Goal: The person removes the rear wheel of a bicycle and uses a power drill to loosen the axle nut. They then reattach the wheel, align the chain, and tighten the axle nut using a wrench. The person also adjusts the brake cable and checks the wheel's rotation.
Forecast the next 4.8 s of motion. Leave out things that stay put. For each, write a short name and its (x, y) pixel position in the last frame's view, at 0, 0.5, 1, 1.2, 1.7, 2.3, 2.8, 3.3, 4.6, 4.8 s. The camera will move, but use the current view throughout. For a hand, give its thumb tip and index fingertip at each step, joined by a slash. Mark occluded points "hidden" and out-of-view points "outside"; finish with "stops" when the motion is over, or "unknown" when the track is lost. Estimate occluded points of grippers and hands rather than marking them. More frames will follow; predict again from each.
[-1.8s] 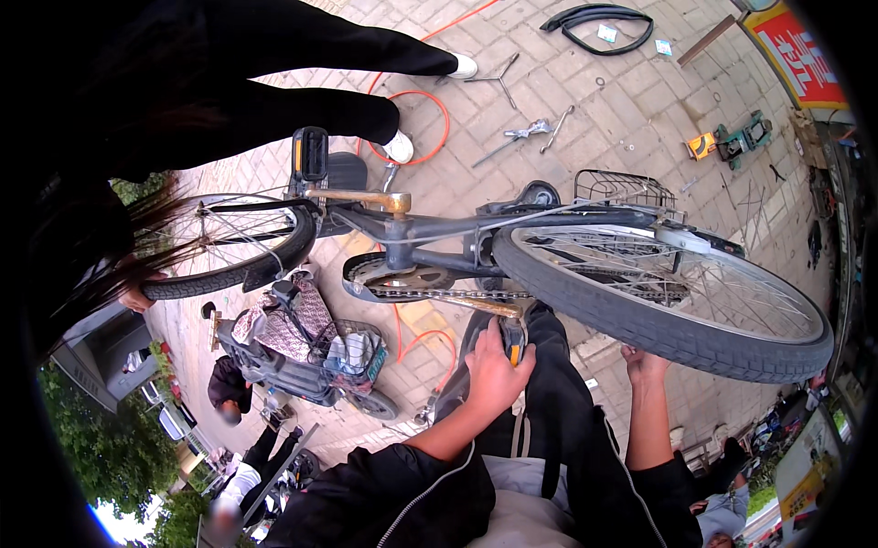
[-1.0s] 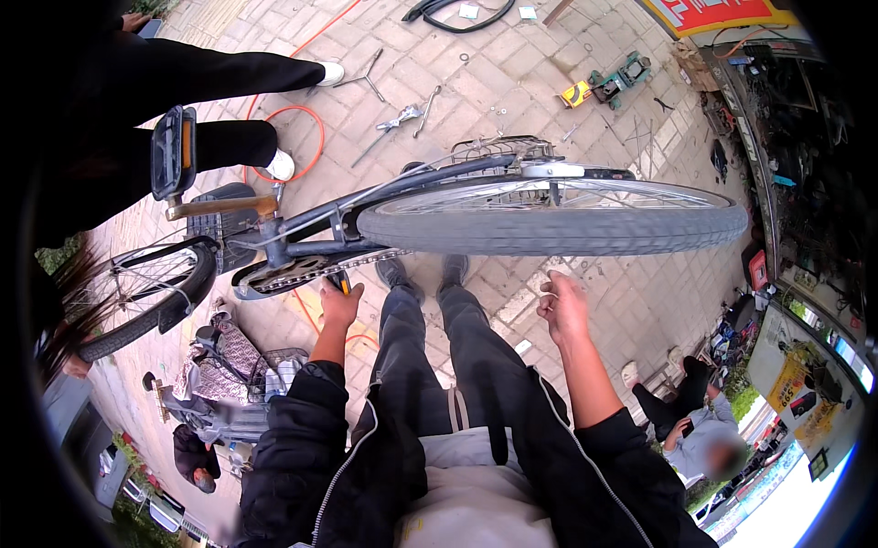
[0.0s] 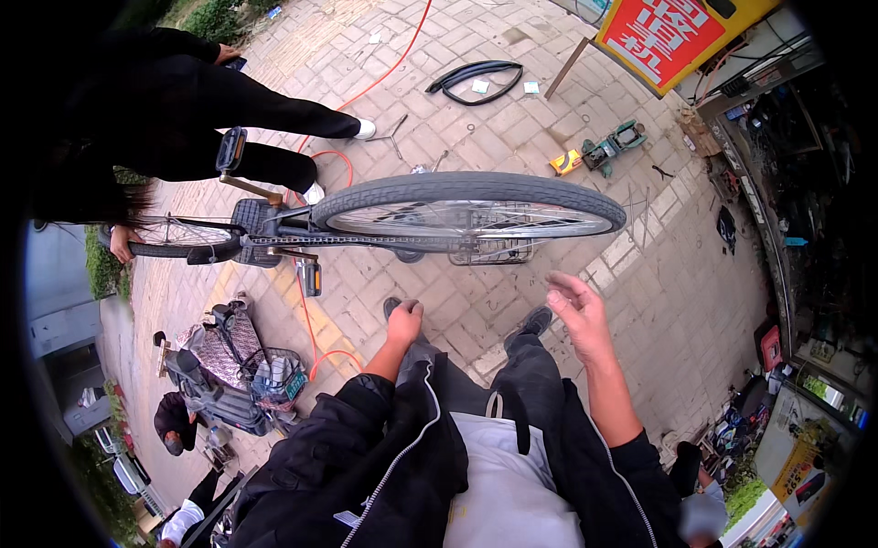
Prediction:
bicycle rear wheel: (469, 212) (470, 246) (497, 280) (501, 275) (471, 273) (455, 276) (452, 289) (448, 301) (427, 307) (422, 291)
left hand: (421, 306)/(416, 301) (489, 323)/(483, 322) (521, 320)/(509, 321) (519, 300)/(495, 299) (516, 292)/(493, 288) (509, 290)/(496, 293) (509, 295)/(498, 295) (503, 302)/(498, 294) (499, 305)/(491, 304) (493, 295)/(491, 299)
right hand: (546, 294)/(546, 272) (599, 255)/(596, 227) (617, 288)/(594, 264) (610, 278)/(583, 254) (512, 238)/(520, 239) (484, 237)/(499, 235) (464, 245)/(487, 243) (463, 247)/(484, 249) (492, 259)/(506, 251) (499, 244)/(509, 234)

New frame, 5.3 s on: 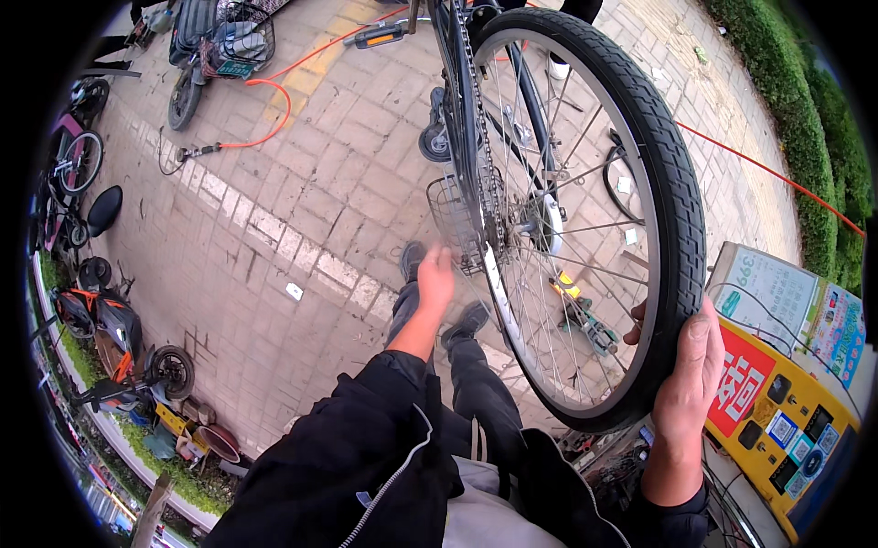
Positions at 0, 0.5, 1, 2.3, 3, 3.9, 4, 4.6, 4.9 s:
bicycle rear wheel: (583, 222) (578, 306) (567, 239) stops
left hand: (445, 250)/(444, 241) (443, 258)/(437, 244) (443, 235)/(434, 220) (486, 245)/(485, 246) (484, 255)/(482, 256) (492, 259)/(491, 262) (492, 264)/(490, 266) (494, 269)/(491, 279) (489, 267)/(479, 266)
right hand: (693, 312)/(665, 281) (690, 319)/(644, 295) (565, 282)/(566, 278) (558, 224)/(557, 215) (547, 206)/(541, 210) (560, 248)/(553, 248) (566, 256)/(560, 255) (575, 235)/(571, 221) (558, 207)/(548, 191)

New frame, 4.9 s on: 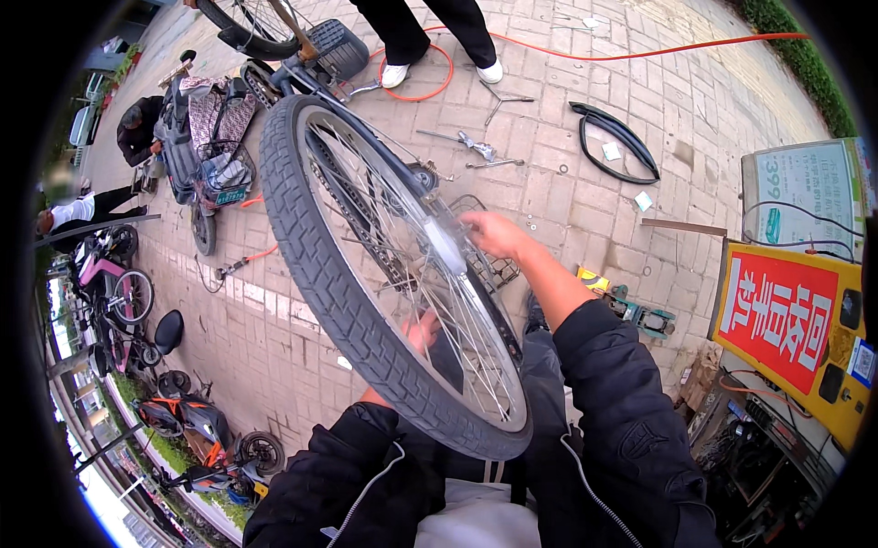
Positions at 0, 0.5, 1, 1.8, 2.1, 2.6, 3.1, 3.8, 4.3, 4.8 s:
small metal axle nut: hidden hidden hidden hidden hidden hidden hidden hidden (436, 316) (413, 320)
left hand: (431, 312)/(431, 311) (407, 435)/(406, 401) (427, 334)/(434, 330) (465, 403)/(454, 396) (466, 525)/(469, 523) (466, 534)/(471, 529) (448, 535)/(454, 531) (376, 447)/(378, 444) (390, 403)/(385, 395) (380, 378)/(375, 370)
right hand: (469, 238)/(456, 225) (469, 255)/(457, 242) (408, 470)/(396, 351) (489, 392)/(496, 316) (667, 382)/(671, 378) (657, 384)/(665, 380) (632, 395)/(632, 380) (449, 411)/(454, 408) (436, 320)/(440, 314) (407, 320)/(410, 316)

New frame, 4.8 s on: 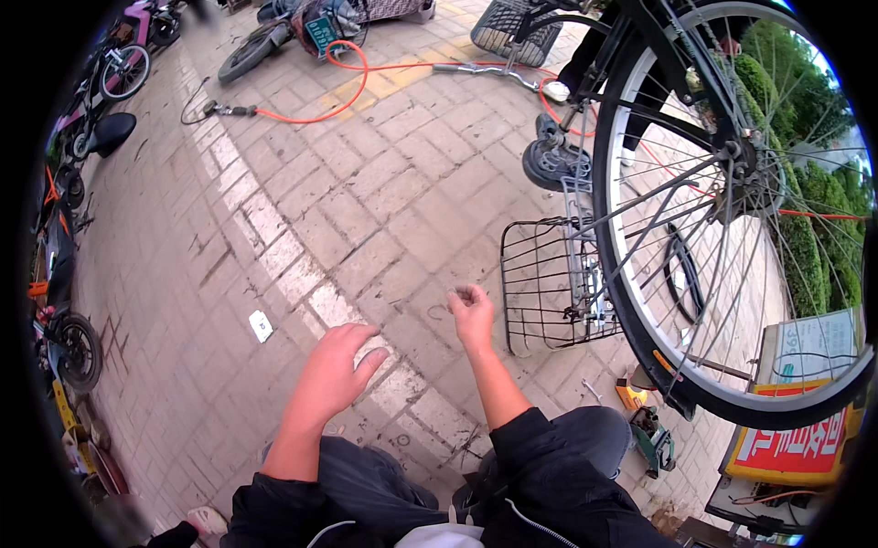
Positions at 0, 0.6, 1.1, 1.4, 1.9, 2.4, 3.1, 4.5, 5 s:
small metal axle nut: (464, 296) (698, 197) hidden hidden hidden hidden hidden hidden hidden
left hand: (381, 353)/(373, 330) (250, 544)/(249, 530) unknown
right hand: (455, 289)/(460, 287) (694, 197)/(692, 193) (730, 188)/(723, 182) (745, 192)/(734, 179) (765, 215)/(738, 158) outside unknown

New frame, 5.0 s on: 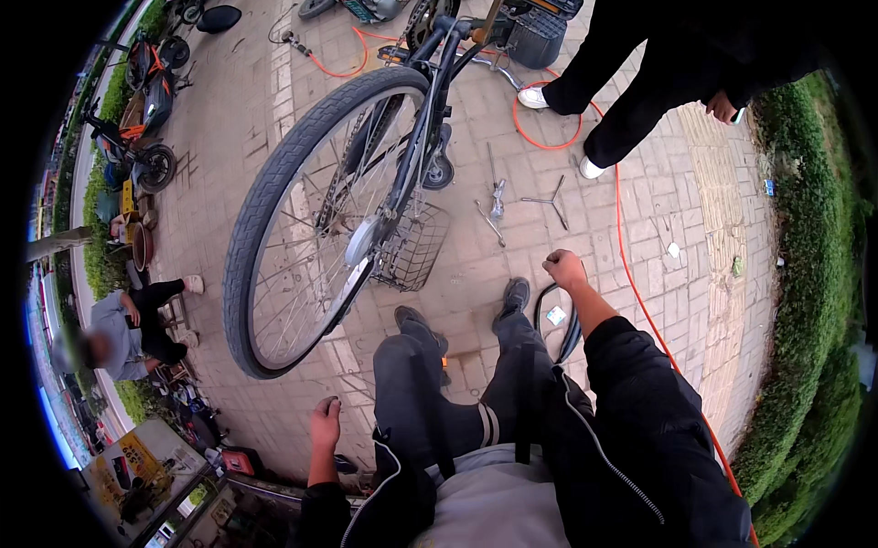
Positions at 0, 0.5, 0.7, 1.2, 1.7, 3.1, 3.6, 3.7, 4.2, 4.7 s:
bicycle rear wheel: (327, 223) (327, 223) (327, 223) (327, 223) (327, 223) (338, 261) (344, 253) stops
small silver bolt with nut: hidden hidden (459, 189) (470, 193) (421, 321) hidden hidden hidden hidden hidden
left hand: (337, 403)/(336, 401) (455, 275)/(453, 268) (457, 284)/(454, 277) (453, 286)/(450, 281) (380, 362)/(402, 339) (286, 235)/(294, 234) (321, 214)/(323, 221) (320, 216)/(323, 221) (316, 215)/(321, 214) (314, 216)/(321, 205)
right hand: (543, 267)/(549, 264) (477, 202)/(482, 199) (466, 193)/(468, 188) (465, 196)/(467, 190) (425, 335)/(422, 295) (201, 252)/(197, 233) (204, 246)/(198, 225) stops

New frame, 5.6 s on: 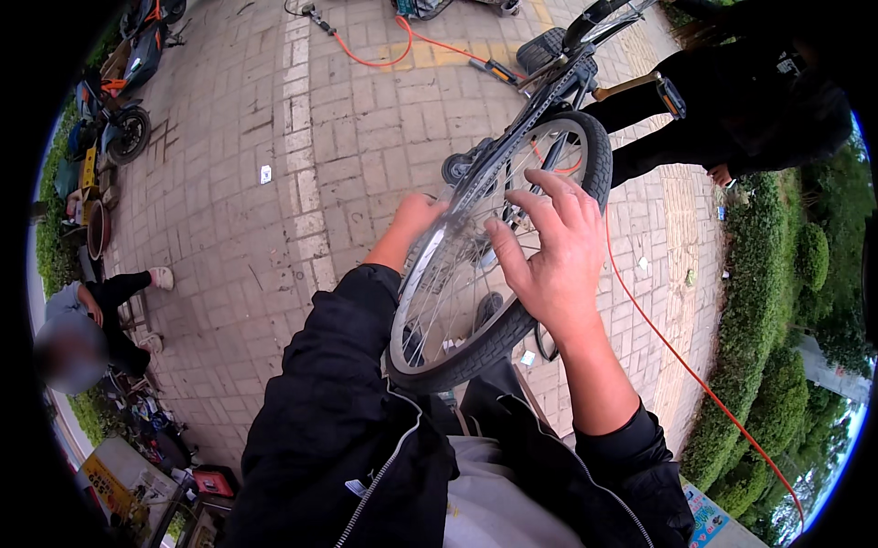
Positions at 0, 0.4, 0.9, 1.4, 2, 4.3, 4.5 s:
bicycle rear wheel: (497, 252) (501, 254) (490, 264) (486, 268) (642, 290) (541, 279) (541, 279)
left hand: (442, 207)/(439, 208) (437, 207)/(435, 205) (441, 202)/(443, 202) (443, 205)/(438, 212) (303, 284)/(299, 276) (522, 296)/(515, 297) (540, 282)/(550, 281)
right hand: (501, 227)/(519, 197) (502, 228)/(521, 198) (499, 229)/(516, 201) (500, 230)/(517, 203) (637, 237)/(632, 210) (579, 250)/(584, 245) (559, 253)/(560, 250)

